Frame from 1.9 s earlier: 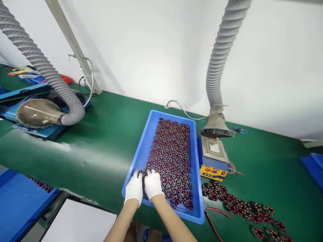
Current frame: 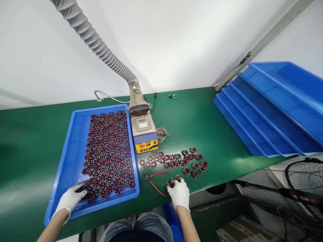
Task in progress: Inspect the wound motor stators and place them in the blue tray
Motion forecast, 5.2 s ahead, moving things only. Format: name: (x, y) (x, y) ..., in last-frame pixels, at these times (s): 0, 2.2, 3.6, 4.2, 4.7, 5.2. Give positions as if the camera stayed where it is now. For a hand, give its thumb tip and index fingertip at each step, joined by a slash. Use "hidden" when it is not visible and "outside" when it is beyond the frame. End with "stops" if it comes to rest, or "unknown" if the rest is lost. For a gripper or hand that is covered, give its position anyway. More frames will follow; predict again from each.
handful of wound stators: hidden hidden (81, 170) (83, 166) (45, 226) (119, 229)
handful of wound stators: hidden hidden (93, 187) (94, 178) (91, 180) (135, 182)
left hand: (85, 188)/(85, 183) (112, 197)/(117, 190) (86, 174)/(86, 167) (86, 171)/(87, 167) (35, 231)/(45, 220) (115, 233)/(120, 224)
right hand: (171, 185)/(172, 183) (198, 150)/(198, 143) (88, 196)/(91, 191) (87, 191)/(90, 182) (87, 199)/(88, 183) (131, 187)/(131, 180)

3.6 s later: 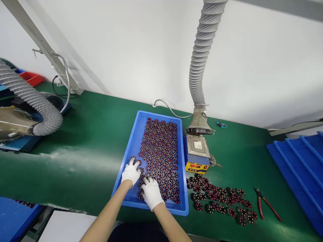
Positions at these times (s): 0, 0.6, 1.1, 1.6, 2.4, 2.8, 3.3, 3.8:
handful of wound stators: (135, 163) (137, 160) (123, 206) outside (201, 205) hidden hidden hidden
handful of wound stators: (144, 184) (144, 176) (142, 177) (197, 203) (220, 213) hidden hidden hidden
left hand: (139, 169)/(139, 162) (138, 166)/(139, 163) (123, 208)/(119, 200) outside/(174, 237) (203, 214)/(205, 206) (152, 179)/(153, 167) (146, 163)/(147, 147) (144, 161)/(144, 149)
right hand: (141, 192)/(141, 187) (138, 186)/(140, 178) (138, 194)/(138, 178) (195, 207)/(192, 198) (223, 214)/(219, 210) (206, 192)/(200, 189) (154, 150)/(151, 147) (146, 140)/(144, 139)

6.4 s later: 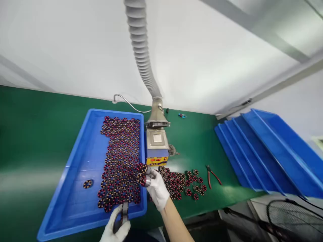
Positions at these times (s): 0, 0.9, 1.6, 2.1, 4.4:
handful of wound stators: (124, 215) (158, 205) hidden hidden hidden
handful of wound stators: (145, 175) (187, 202) hidden hidden hidden
left hand: (131, 217)/(127, 207) (160, 213)/(161, 201) (90, 194)/(92, 180) (105, 149)/(101, 138) outside/(174, 224)
right hand: (142, 175)/(141, 170) (188, 207)/(182, 199) unknown

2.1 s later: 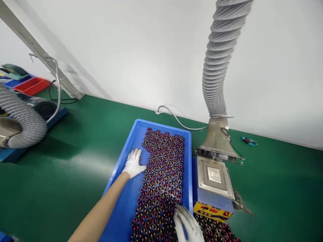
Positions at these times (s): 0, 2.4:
left hand: (142, 164)/(140, 151) outside

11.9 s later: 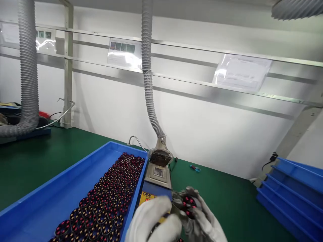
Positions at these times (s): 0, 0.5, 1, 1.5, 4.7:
stator with red windings: (189, 205) (201, 208) (183, 202) (182, 209) (184, 230)
right hand: (192, 203)/(188, 189) (205, 201)/(199, 189) (185, 195)/(183, 190) (169, 220)/(175, 204) outside/(167, 212)

